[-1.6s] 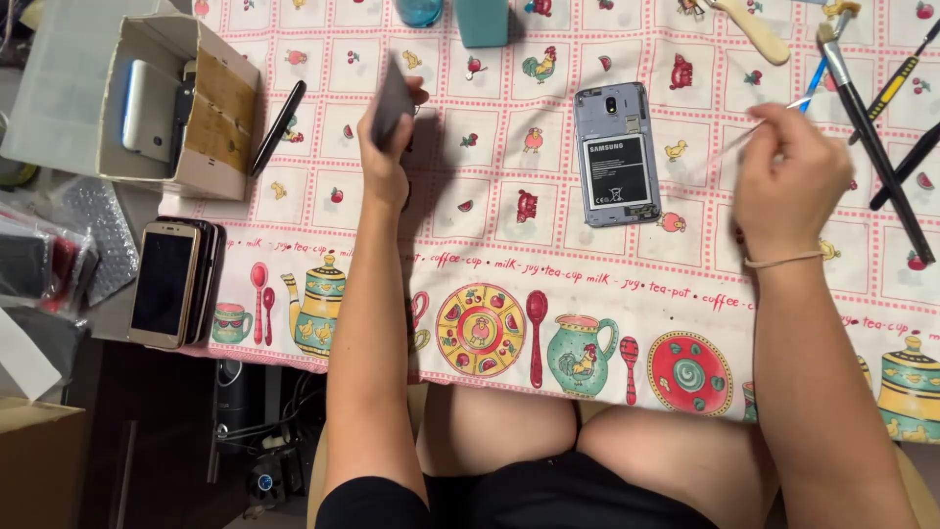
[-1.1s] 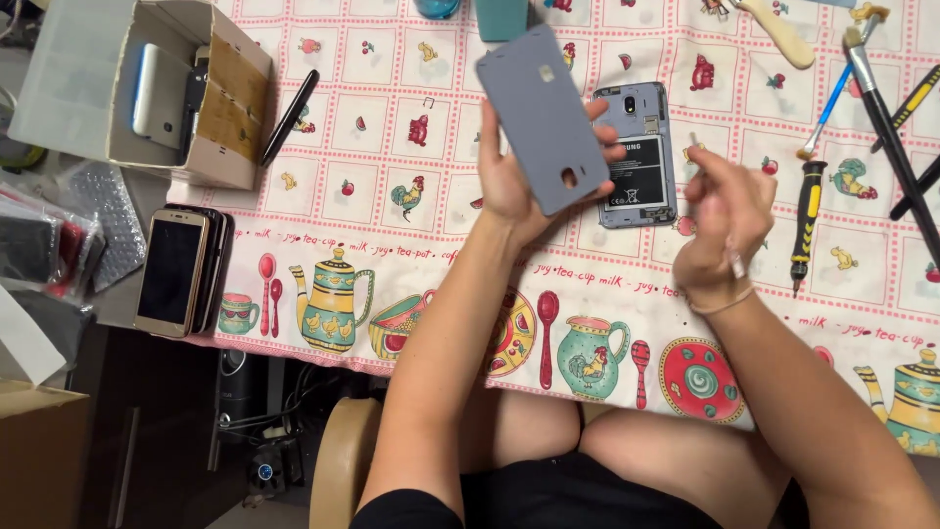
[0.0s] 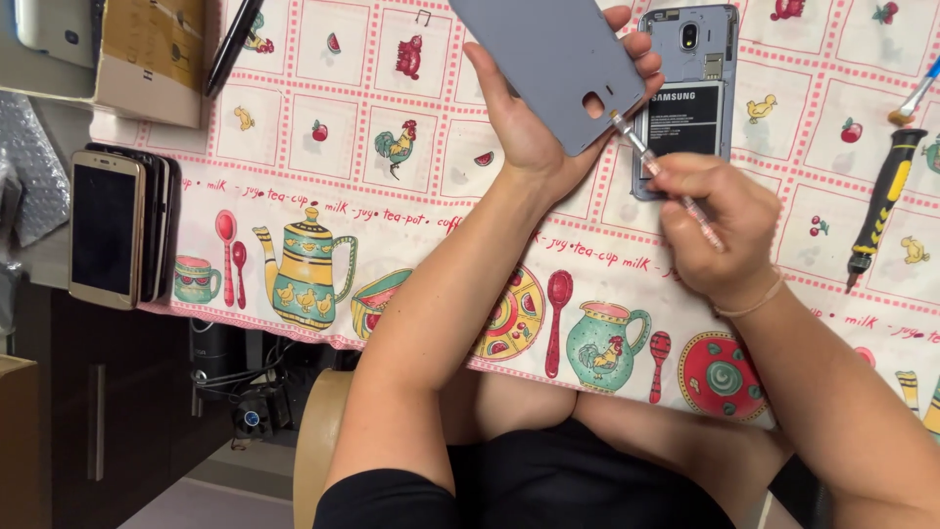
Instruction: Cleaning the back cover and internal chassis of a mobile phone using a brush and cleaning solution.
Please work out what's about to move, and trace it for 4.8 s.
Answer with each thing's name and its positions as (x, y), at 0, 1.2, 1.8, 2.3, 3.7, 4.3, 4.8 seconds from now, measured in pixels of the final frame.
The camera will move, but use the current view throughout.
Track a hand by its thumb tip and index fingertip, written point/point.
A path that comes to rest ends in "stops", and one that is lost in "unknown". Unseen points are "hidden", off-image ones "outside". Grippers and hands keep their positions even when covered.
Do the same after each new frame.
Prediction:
small pink-handled brush: (668, 182) (659, 189) (670, 176) (670, 180) (657, 184) (629, 206) (648, 193)
left hand: (467, 46)/(619, 17) (481, 45)/(623, 29) (478, 46)/(626, 28) (481, 45)/(628, 30) (530, 44)/(629, 27) stops
right hand: (673, 197)/(663, 182) (662, 202)/(647, 185) (677, 191)/(664, 176) (678, 193)/(665, 179) (662, 199)/(655, 186) (635, 223)/(624, 208) (653, 205)/(644, 192)

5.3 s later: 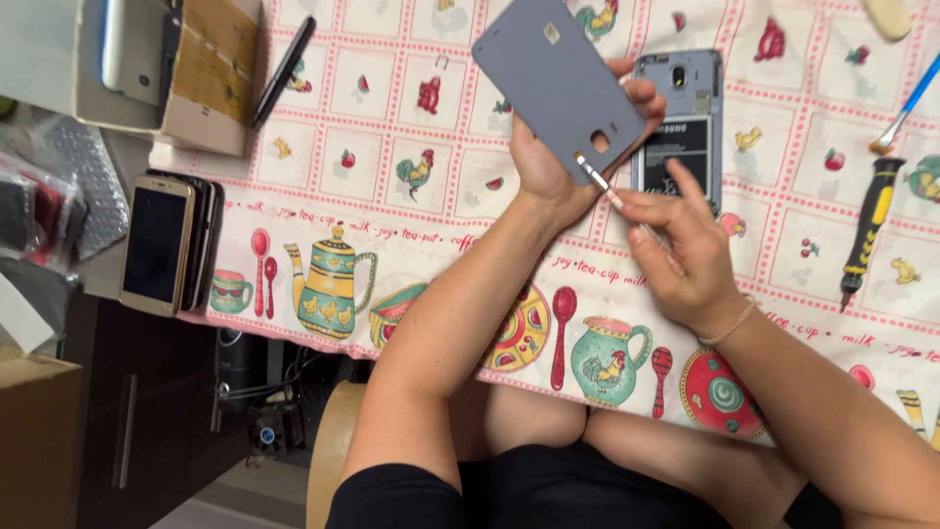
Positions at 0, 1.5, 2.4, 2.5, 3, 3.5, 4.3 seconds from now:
blue-grey phone back cover: (558, 87) (566, 86) (564, 89) (565, 87) (564, 87) (556, 89) (576, 101)
small pink-handled brush: (630, 215) (654, 189) (672, 182) (660, 193) (660, 198) (670, 203) (642, 219)
left hand: (538, 81)/(627, 67) (548, 84)/(637, 77) (546, 81)/(641, 76) (547, 78)/(643, 74) (536, 74)/(640, 70) (532, 81)/(631, 68) (545, 94)/(654, 87)
right hand: (635, 228)/(626, 213) (657, 202)/(653, 194) (674, 197)/(672, 185) (664, 205)/(659, 196) (664, 211)/(662, 204) (671, 209)/(665, 207) (649, 229)/(642, 221)

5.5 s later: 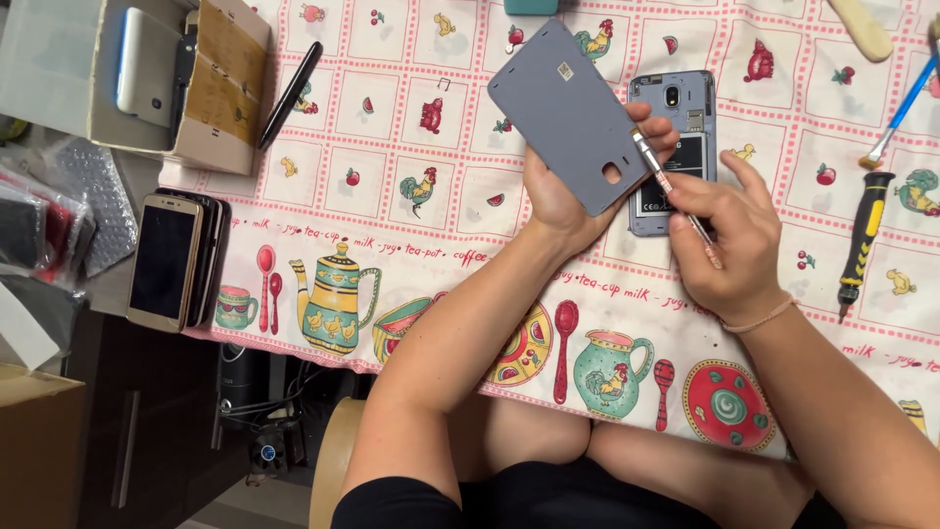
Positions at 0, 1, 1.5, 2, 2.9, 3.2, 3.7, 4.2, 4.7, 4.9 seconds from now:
blue-grey phone back cover: (573, 118) (578, 116) (578, 117) (580, 122) (583, 120) (589, 121) (584, 128) (591, 129) stops
small pink-handled brush: (676, 198) (638, 233) (631, 234) (650, 220) (674, 198) (658, 212) (661, 210) (642, 231) (630, 238) (658, 206)
left hand: (552, 116)/(642, 112) (548, 119)/(647, 116) (551, 119)/(650, 115) (562, 121)/(646, 122) (548, 119)/(650, 120) (566, 121)/(655, 119) (546, 114)/(652, 83) (521, 110)/(661, 100) (517, 114)/(662, 102) (513, 115)/(660, 101)
right hand: (680, 214)/(675, 201) (642, 245)/(631, 231) (634, 248)/(624, 232) (656, 235)/(647, 220) (676, 214)/(676, 201) (659, 230)/(657, 215) (660, 225)/(657, 213) (646, 240)/(637, 227) (635, 252)/(626, 238) (664, 220)/(660, 204)

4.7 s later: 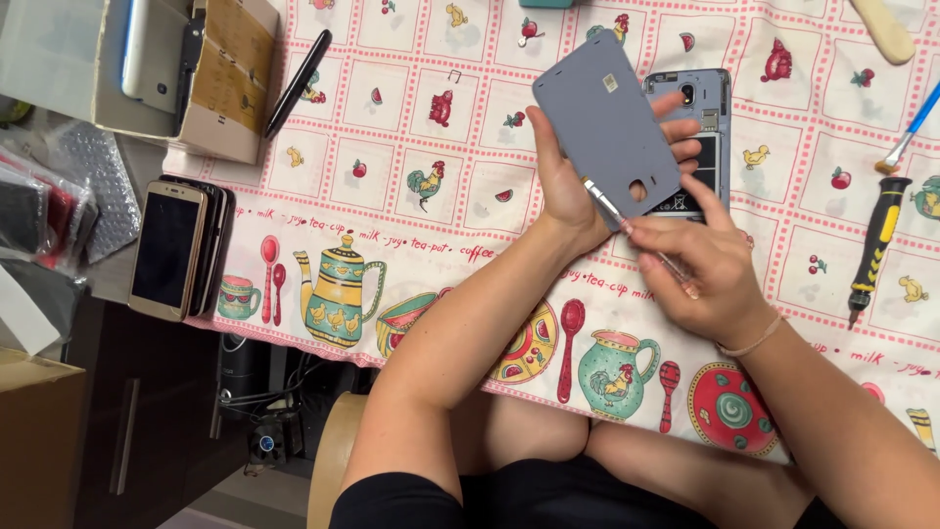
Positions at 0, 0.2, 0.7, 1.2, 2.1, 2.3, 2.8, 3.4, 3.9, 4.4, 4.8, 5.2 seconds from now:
small pink-handled brush: (640, 238) (669, 207) (692, 196) (672, 210) (647, 228) (654, 218) (686, 191) (653, 222) (649, 219) (649, 219) (651, 215) (686, 191)
left hand: (529, 110)/(677, 101) (525, 111)/(675, 100) (531, 114)/(670, 116) (524, 118)/(669, 108) (528, 115)/(670, 103) (525, 118)/(670, 105) (530, 119)/(667, 111) (529, 120)/(671, 115) (531, 119)/(673, 111) (531, 118)/(676, 108) (531, 118)/(660, 113) (536, 119)/(661, 112)
right hand: (645, 253)/(636, 239) (675, 221)/(671, 205) (695, 207)/(695, 194) (672, 222)/(670, 207) (646, 239)/(642, 230) (657, 229)/(652, 221) (685, 204)/(682, 194) (651, 234)/(647, 221) (654, 234)/(649, 218) (653, 240)/(647, 216) (658, 233)/(655, 211) (690, 212)/(686, 187)

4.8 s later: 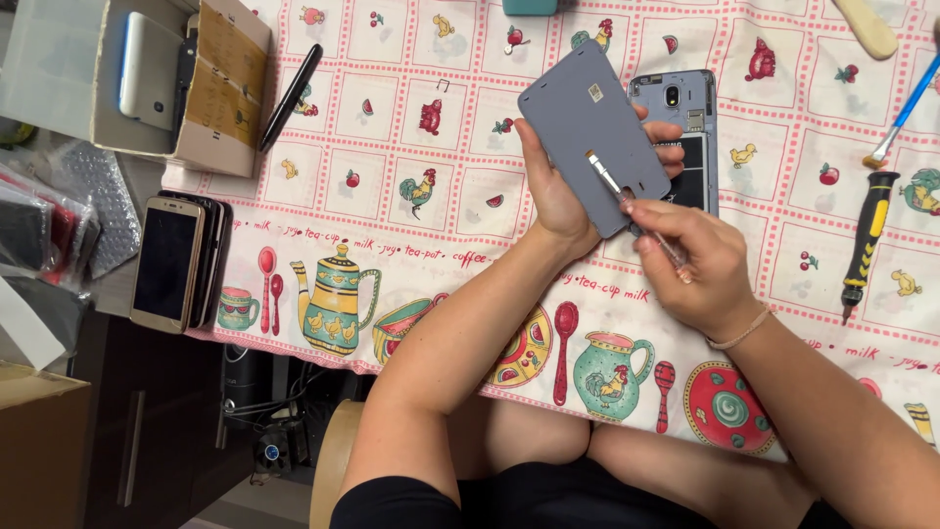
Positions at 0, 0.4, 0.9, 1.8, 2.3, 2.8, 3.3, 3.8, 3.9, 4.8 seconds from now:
blue-grey phone back cover: (593, 138) (594, 139) (597, 140) (604, 141) (603, 146) (601, 152) (603, 150) (607, 150) (603, 152) (611, 154)
small pink-handled brush: (639, 216) (673, 191) (659, 201) (639, 218) (672, 183) (667, 192) (632, 223) (651, 201) (661, 191) (657, 198)
left hand: (518, 123)/(643, 115) (522, 124)/(644, 114) (521, 123)/(647, 117) (530, 128)/(656, 103) (540, 123)/(641, 88) (521, 128)/(643, 108) (523, 128)/(644, 99) (525, 130)/(649, 105) (528, 129)/(648, 106) (532, 130)/(654, 112)
right hand: (646, 233)/(643, 211) (678, 211)/(673, 186) (661, 226)/(658, 202) (643, 241)/(640, 214) (679, 205)/(677, 179) (671, 213)/(669, 189) (635, 244)/(630, 218) (657, 226)/(652, 200) (673, 212)/(671, 184) (662, 222)/(660, 193)

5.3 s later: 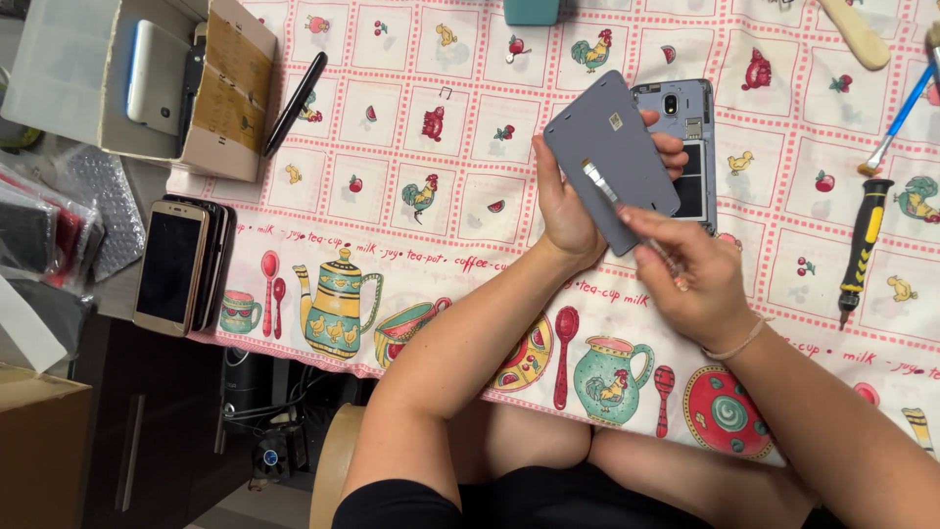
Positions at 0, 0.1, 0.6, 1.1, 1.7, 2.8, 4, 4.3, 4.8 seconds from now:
blue-grey phone back cover: (611, 162) (610, 161) (612, 162) (612, 163) (632, 179) (624, 186) (628, 195) stops
small pink-handled brush: (634, 226) (622, 235) (651, 210) (671, 194) (644, 221) (650, 213) (644, 222) (624, 239) (626, 237)
left hand: (534, 138)/(653, 121) (535, 137)/(656, 120) (534, 139)/(652, 123) (537, 140)/(655, 125) (565, 142)/(655, 103) (546, 135)/(647, 115) (539, 138)/(656, 127) (562, 132)/(660, 127) (572, 136)/(663, 118)
right hand: (639, 250)/(637, 222) (629, 261)/(625, 233) (654, 238)/(654, 211) (669, 220)/(675, 195) (649, 245)/(646, 219) (656, 236)/(652, 210) (649, 244)/(644, 218) (629, 263)/(627, 238) (630, 262)/(631, 235)

